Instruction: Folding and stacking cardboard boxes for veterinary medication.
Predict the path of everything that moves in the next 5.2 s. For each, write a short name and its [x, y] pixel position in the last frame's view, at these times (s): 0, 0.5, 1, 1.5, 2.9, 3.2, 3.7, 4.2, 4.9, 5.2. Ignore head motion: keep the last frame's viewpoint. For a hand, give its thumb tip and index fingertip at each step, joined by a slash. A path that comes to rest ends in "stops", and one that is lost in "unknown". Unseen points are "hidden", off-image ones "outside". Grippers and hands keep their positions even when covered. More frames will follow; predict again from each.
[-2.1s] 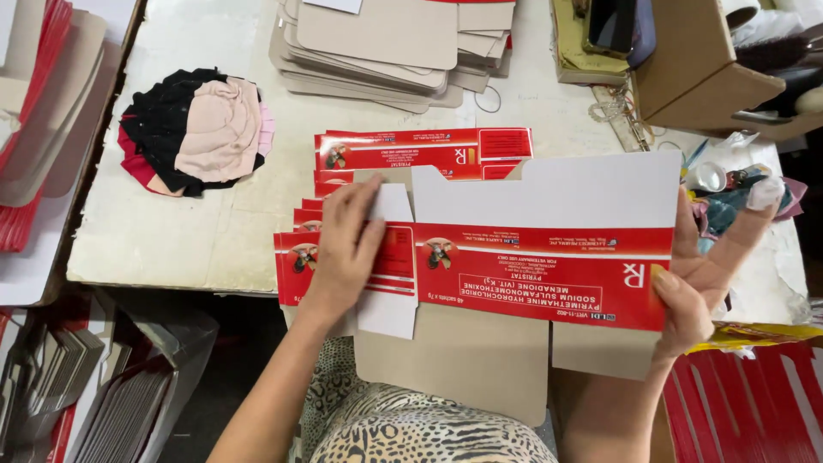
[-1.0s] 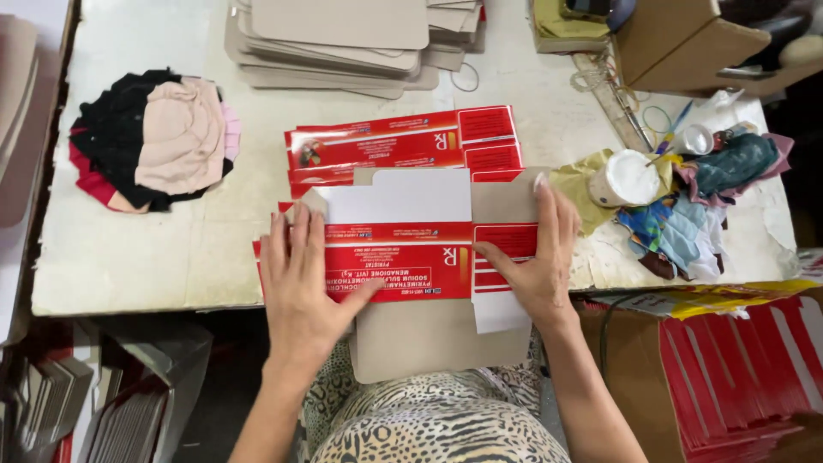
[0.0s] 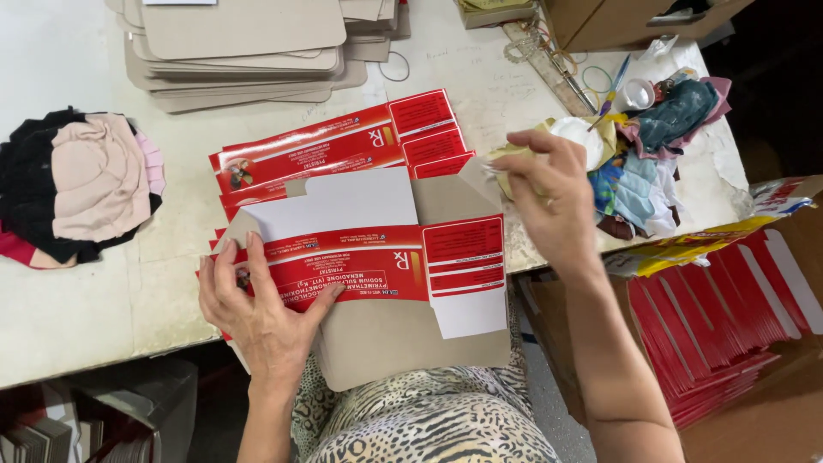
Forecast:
red and white medication carton: [366, 268] [367, 270] [371, 279] [349, 305] [381, 336] [352, 286] [340, 276] [334, 277] [365, 316] [364, 313]
stack of folded red cartons: [341, 157] [341, 157] [341, 157] [341, 157] [341, 157] [341, 157] [341, 157] [341, 157] [371, 279] [371, 285]
left hand: [342, 288]/[253, 242] [340, 288]/[252, 242] [334, 288]/[260, 269] [335, 307]/[266, 283] [382, 309]/[364, 301] [319, 264]/[305, 238] [361, 255]/[338, 197] [352, 252]/[326, 194] [342, 318]/[295, 203] [337, 314]/[320, 254]
right hand: [516, 180]/[499, 164] [511, 194]/[492, 184] [300, 237]/[247, 229] [437, 236]/[451, 198] [458, 230]/[443, 112] [431, 197]/[430, 148] [275, 56]/outside [271, 54]/outside [394, 290]/[356, 176] [406, 307]/[364, 193]

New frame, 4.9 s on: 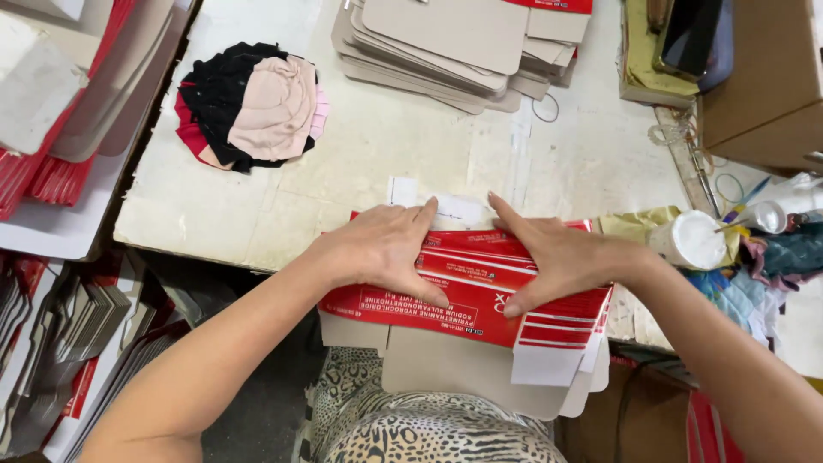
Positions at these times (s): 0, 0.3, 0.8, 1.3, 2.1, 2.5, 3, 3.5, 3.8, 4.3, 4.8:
stack of folded red cartons: [465, 283] [472, 292] [541, 290] [569, 202] [566, 198] [525, 179] [469, 183] [530, 224] hidden hidden hidden
black, pink and red cloth rag: [251, 108] [251, 108] [251, 108] [251, 108] [251, 108] [251, 108] [251, 108] [251, 108] [251, 108] [251, 108] [453, 106]
left hand: [438, 308]/[424, 190] [440, 303]/[422, 243] [459, 291]/[440, 231] [510, 204]/[451, 160] [450, 222]/[452, 112] [349, 232]/[337, 81] [306, 213]/[225, 64] [398, 251]/[340, 183] [449, 302]/[393, 256] unknown
right hand: [499, 302]/[490, 187] [501, 321]/[488, 204] [530, 296]/[553, 148] [508, 126]/[563, 24] [536, 242]/[606, 68] [575, 223]/[652, 62] [556, 203]/[657, 57] [529, 232]/[598, 71] [461, 245]/[448, 184] [276, 88]/[259, 15] [492, 124]/[526, 34]

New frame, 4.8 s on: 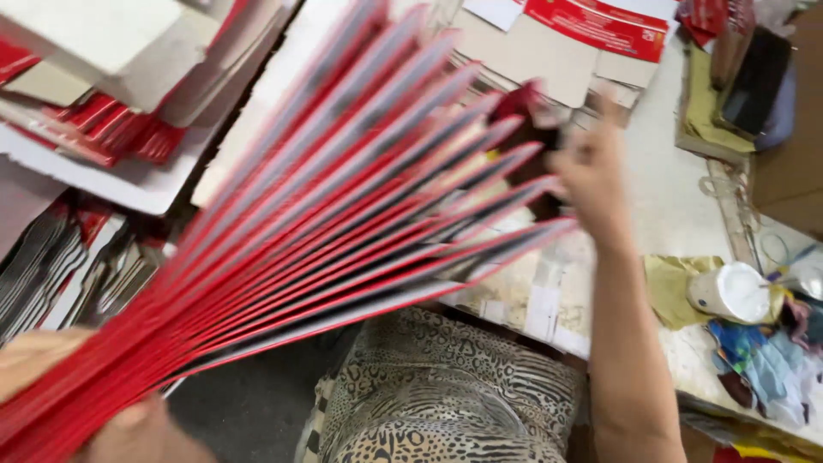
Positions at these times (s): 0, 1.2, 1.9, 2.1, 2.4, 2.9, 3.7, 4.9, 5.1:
stack of folded red cartons: hidden [465, 239] [488, 199] [485, 203] [497, 188] [493, 193] [480, 212] [727, 137] [726, 151]
black, pink and red cloth rag: [527, 141] [699, 128] [596, 174] [596, 174] [596, 174] [596, 174] [596, 174] [563, 191] [538, 199]
right hand: [556, 163]/[602, 87] [738, 144]/[822, 46] [583, 282]/[659, 135] [581, 280]/[667, 130] [580, 265]/[667, 128] [577, 273]/[672, 137] [577, 277]/[666, 141] [813, 254]/outside outside

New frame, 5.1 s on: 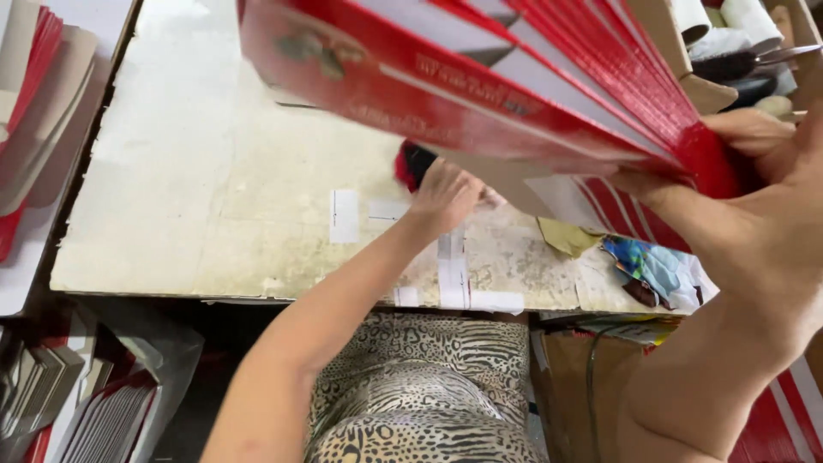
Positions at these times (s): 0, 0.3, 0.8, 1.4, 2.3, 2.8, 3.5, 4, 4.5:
stack of folded red cartons: [514, 90] [422, 161] [385, 223] [390, 205] [407, 183] [404, 187] [392, 217] [389, 209] [390, 206]
black, pink and red cloth rag: [435, 174] [245, 259] [357, 144] [313, 117] [333, 117] [319, 128] [323, 147] [255, 141] [302, 164]
left hand: [486, 194]/[484, 179] [277, 211]/[273, 192] [339, 169]/[343, 121] [311, 119]/[316, 106] [287, 159]/[300, 144] [274, 159]/[271, 130] [285, 198]/[280, 172] [204, 171]/[209, 144] [243, 199]/[256, 182]
right hand: [632, 187]/[791, 67] [534, 224]/[607, 70] [482, 271]/[530, 112] [481, 256]/[537, 99] [485, 231]/[543, 79] [482, 242]/[538, 91] [480, 268]/[523, 121] stops

